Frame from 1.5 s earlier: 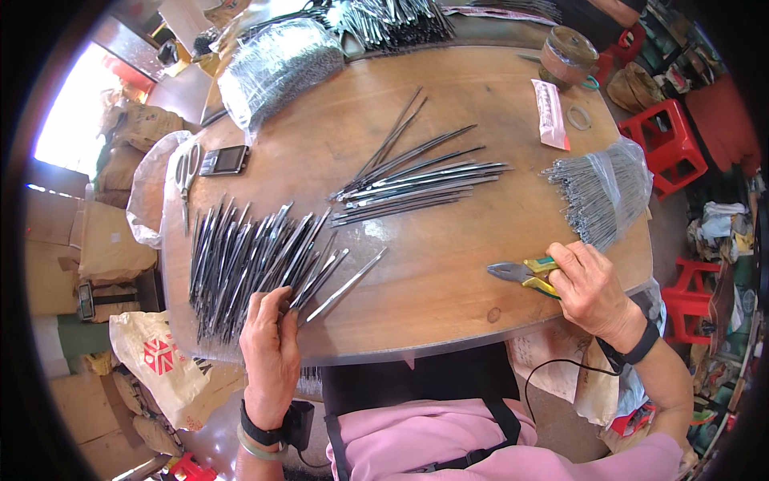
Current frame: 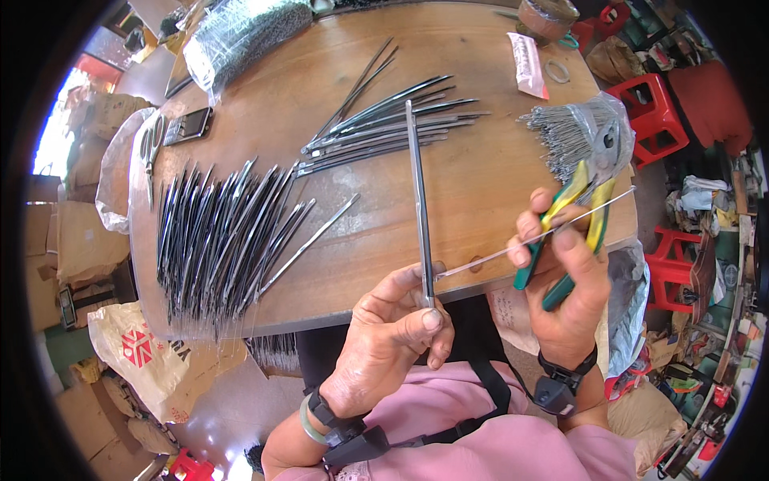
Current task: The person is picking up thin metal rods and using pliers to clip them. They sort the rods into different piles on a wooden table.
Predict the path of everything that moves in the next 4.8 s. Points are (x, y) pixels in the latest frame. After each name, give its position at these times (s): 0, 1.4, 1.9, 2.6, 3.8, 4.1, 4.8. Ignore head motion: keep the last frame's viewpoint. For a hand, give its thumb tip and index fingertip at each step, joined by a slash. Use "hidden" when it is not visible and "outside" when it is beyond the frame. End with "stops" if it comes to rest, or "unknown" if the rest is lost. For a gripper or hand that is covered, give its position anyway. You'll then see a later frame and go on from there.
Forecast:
yellow and green pliers: (584, 202) (546, 241) (437, 276) (495, 289) (463, 320) (425, 313) (513, 249)
hinged dark metal rod: (419, 204) (385, 258) (411, 258) (410, 288) (475, 322) (434, 300) (271, 216)
thin silver wire: (537, 237) (456, 302) (429, 321) hidden hidden hidden hidden
left hand: (437, 317)/(440, 266) (406, 340)/(403, 326) (406, 351)/(412, 335) (409, 307)/(420, 310) (411, 315)/(405, 311) (372, 306)/(367, 305) (284, 263)/(272, 237)
right hand: (569, 239)/(560, 212) (511, 288)/(519, 268) (475, 301)/(469, 284) (495, 321)/(501, 298) (471, 356)/(468, 324) (444, 355)/(438, 317) (493, 289)/(501, 268)

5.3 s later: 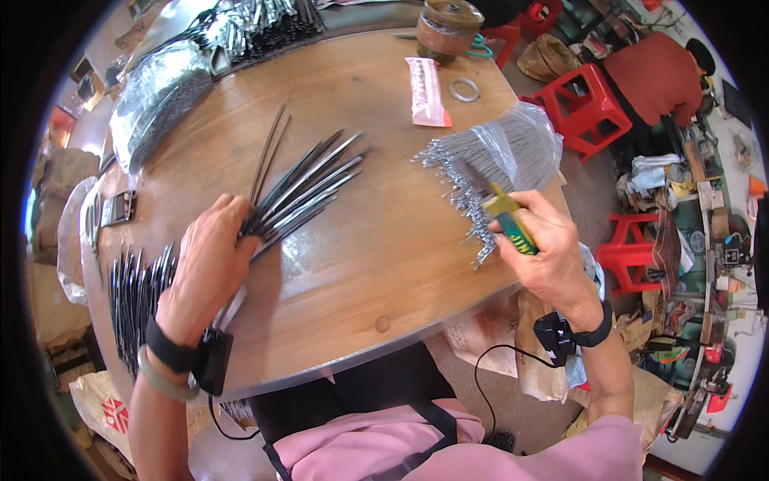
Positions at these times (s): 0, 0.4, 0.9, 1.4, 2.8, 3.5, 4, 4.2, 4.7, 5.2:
yellow and green pliers: (499, 207) (436, 205) (453, 197) (631, 193) (347, 341) (404, 363) (339, 366) (411, 291) (471, 232) (517, 267)
hinged dark metal rod: (219, 338) (246, 367) stops
hinged dark metal rod: hidden (275, 170) (236, 179) (231, 289) (318, 397) (330, 356) (291, 332) (216, 392) (198, 319) (198, 319)
thin silver wire: hidden hidden hidden (490, 218) (313, 406) hidden hidden hidden hidden hidden
left hand: (250, 243)/(247, 213) (246, 250)/(240, 244) (199, 257)/(204, 250) (244, 387)/(241, 325) (307, 404)/(321, 378) (317, 373)/(332, 373) (291, 364)/(294, 367) (207, 363)/(214, 368) (245, 309)/(240, 298) (215, 329)/(219, 332)
right hand: (503, 242)/(503, 226) (479, 221)/(479, 215) (506, 218)/(508, 207) (580, 245)/(586, 227) (388, 363)/(371, 347) (401, 404)/(393, 369) (372, 400)/(373, 374) (421, 327)/(420, 299) (470, 260)/(470, 244) (510, 298)/(508, 290)

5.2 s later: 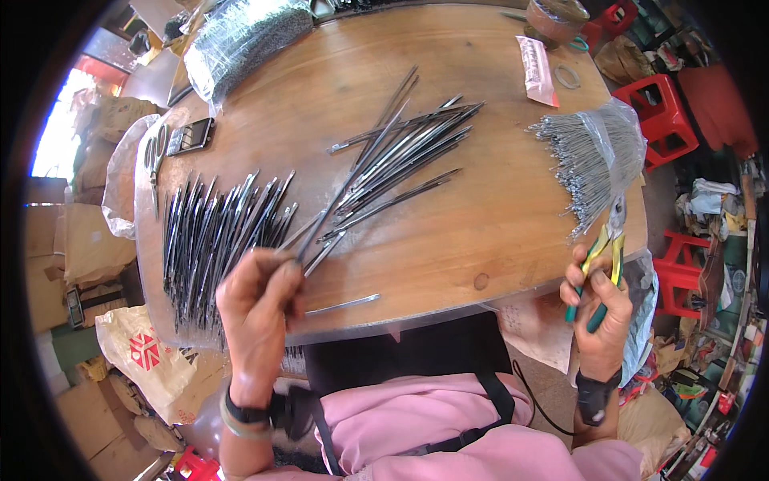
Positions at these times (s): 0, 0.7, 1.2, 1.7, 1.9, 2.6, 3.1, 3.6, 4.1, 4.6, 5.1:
yellow and green pliers: (607, 247) (615, 243) (628, 239) (527, 279) (447, 285) (466, 314) (473, 332) (479, 289) (484, 297) (620, 184) (540, 207)
hinged dark metal rod: (351, 180) (407, 250) (351, 258) (383, 249) (392, 250) (429, 283) (486, 346) (284, 266) (273, 248) hidden hidden
hinged dark metal rod: (396, 201) (396, 201) (396, 201) (396, 201) (396, 201) (396, 201) (396, 201) (396, 201) (396, 201) (386, 190) (377, 197)
thin silver wire: hidden (483, 325) (487, 327) (458, 321) (432, 330) hidden hidden hidden hidden hidden hidden
left hand: (295, 266)/(300, 270) (348, 346)/(388, 312) (406, 356)/(410, 330) (414, 356)/(417, 347) (410, 364)/(416, 351) (425, 335)/(435, 332) (412, 328)/(418, 322) (265, 299)/(267, 293) (272, 287)/(273, 279) (298, 238)/(303, 217) (300, 238)/(304, 219)
right hand: (597, 275)/(596, 268) (583, 296)/(578, 279) (588, 297)/(591, 279) (513, 308)/(521, 285) (492, 310)/(486, 290) (489, 318)/(492, 308) (479, 369)/(476, 337) (470, 348)/(472, 307) (481, 331)/(482, 302) (603, 219)/(608, 208) (572, 223)/(576, 214)

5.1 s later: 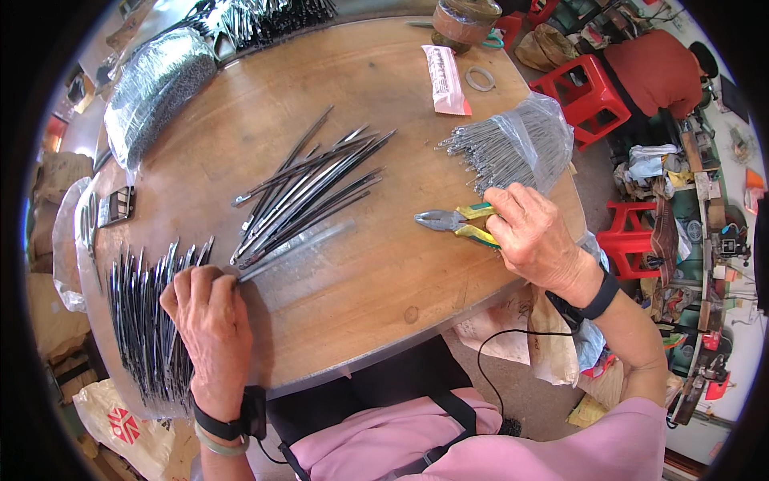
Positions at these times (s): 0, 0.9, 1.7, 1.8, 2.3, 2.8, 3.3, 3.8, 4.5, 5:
yellow and green pliers: (465, 224) (549, 231) (501, 283) (508, 275) (525, 264) (512, 270) (492, 293) (432, 317) (400, 345) (415, 354)
hinged dark metal rod: (292, 250) (212, 257) (281, 298) (285, 298) (265, 301) (272, 303) (303, 299) (324, 313) (367, 314) (340, 335)
thin silver wire: hidden hidden (384, 366) (391, 354) (392, 351) (395, 355) (397, 360) (380, 375) (361, 407) hidden
left hand: (231, 298)/(231, 279) (219, 342)/(220, 319) (338, 387)/(338, 377) (336, 383)/(336, 375) (329, 380)/(330, 374) (333, 387)/(335, 380) (346, 391)/(348, 380) (353, 397)/(358, 387) (346, 412)/(358, 376) (362, 371)/(374, 373)
right hand: (502, 234)/(504, 225) (545, 258)/(540, 247) (452, 339)/(455, 323) (461, 331)/(464, 313) (473, 324)/(475, 307) (471, 324)/(472, 307) (448, 339)/(449, 325) (414, 364)/(408, 348) (435, 364)/(422, 348) (429, 361)/(421, 346)

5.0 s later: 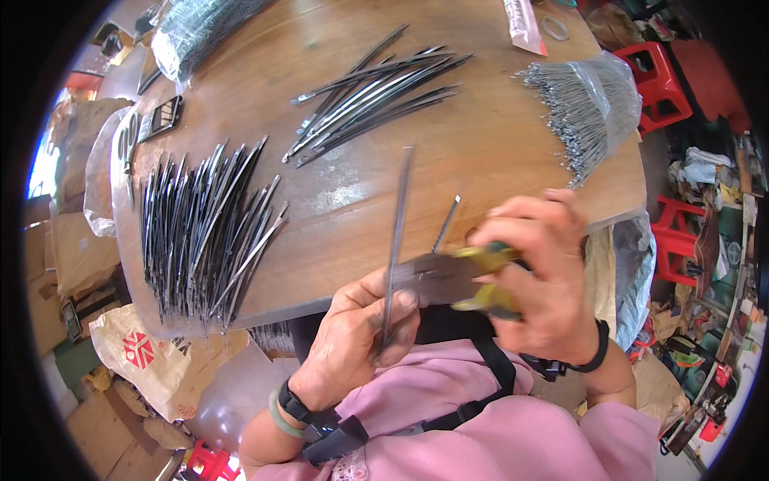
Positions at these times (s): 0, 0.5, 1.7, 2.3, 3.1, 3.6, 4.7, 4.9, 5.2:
yellow and green pliers: (475, 279) (459, 302) (572, 133) (674, 204) (506, 259) (452, 262) (465, 312) (447, 308) (444, 285)
hinged dark metal rod: (395, 247) (468, 317) hidden hidden hidden hidden hidden hidden hidden
hinged dark metal rod: hidden hidden hidden (307, 116) (375, 219) (380, 230) (462, 312) (440, 305) (372, 274)
thin silver wire: hidden hidden hidden hidden (462, 298) (437, 306) hidden hidden hidden
left hand: (412, 291)/(424, 297) (392, 300)/(400, 295) (319, 166)/(310, 141) (289, 256)/(280, 235) (423, 328)/(419, 325) (418, 338)/(421, 325) (406, 306)/(409, 306) (398, 298)/(398, 304) (353, 282)/(357, 289)
right hand: (486, 291)/(484, 269) (469, 343)/(459, 309) (609, 167)/(612, 148) (663, 232)/(657, 207) (513, 289)/(513, 265) (495, 283)/(487, 266) (478, 349)/(464, 310) (467, 340)/(470, 313) (468, 329)/(468, 288)

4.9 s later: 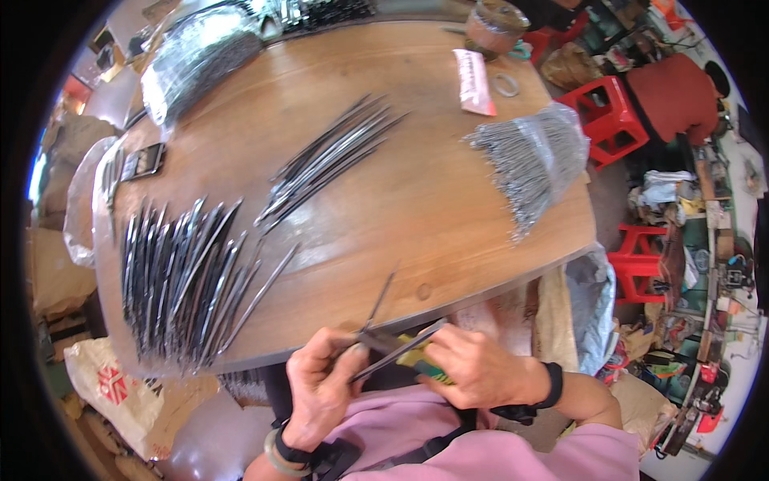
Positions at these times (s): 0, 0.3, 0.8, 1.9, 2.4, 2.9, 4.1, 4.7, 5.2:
yellow and green pliers: (406, 354) (400, 334) (443, 309) (390, 334) (525, 238) (499, 215) (600, 219) (555, 240) (585, 250)
hinged dark metal rod: (398, 351) (336, 326) (266, 310) (275, 286) (203, 267) (236, 266) hidden hidden hidden
hinged dark metal rod: hidden hidden hidden hidden hidden hidden (315, 213) (313, 196) (290, 282)
thin silver wire: hidden hidden hidden hidden hidden hidden (477, 258) (452, 326) (438, 334)
left hand: (359, 346)/(360, 351) (320, 332)/(323, 339) (329, 333)/(342, 325) (330, 281)/(333, 283) (238, 292)/(237, 285) (242, 290)/(232, 252) (251, 251)/(249, 234) (258, 295)/(262, 281) (363, 370)/(365, 351)
right hand: (427, 382)/(427, 357) (425, 371)/(422, 335) (429, 366)/(433, 335) (397, 369)/(387, 346) (511, 279)/(511, 261) (528, 238)/(534, 230) (558, 258)/(559, 250) (545, 287)/(535, 274) (533, 310)/(534, 292)

